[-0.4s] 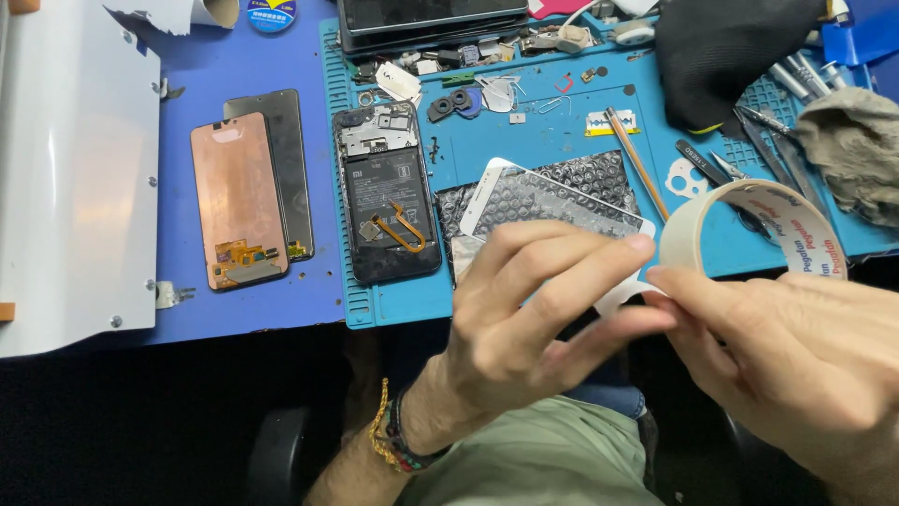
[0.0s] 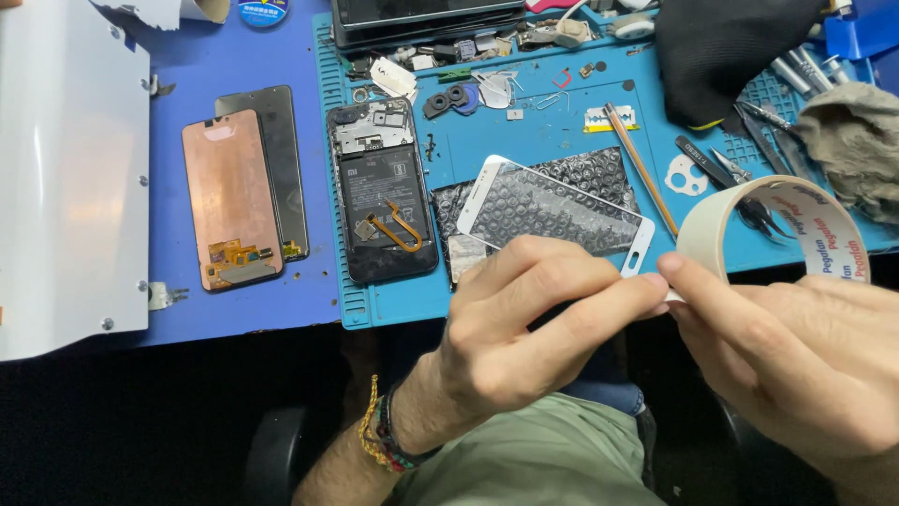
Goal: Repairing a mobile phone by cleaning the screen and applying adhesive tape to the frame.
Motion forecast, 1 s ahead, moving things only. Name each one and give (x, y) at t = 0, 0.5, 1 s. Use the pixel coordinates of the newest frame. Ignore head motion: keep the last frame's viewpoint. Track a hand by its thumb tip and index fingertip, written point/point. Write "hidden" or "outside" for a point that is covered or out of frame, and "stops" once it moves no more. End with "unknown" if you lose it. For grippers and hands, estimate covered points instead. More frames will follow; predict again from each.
roll of white masking tape: (770, 239) (806, 243) (838, 253)
left hand: (630, 300)/(654, 281) (661, 287)/(648, 297) (600, 285)/(595, 276)
right hand: (687, 289)/(665, 264) (687, 305)/(674, 274) (857, 305)/(855, 319)

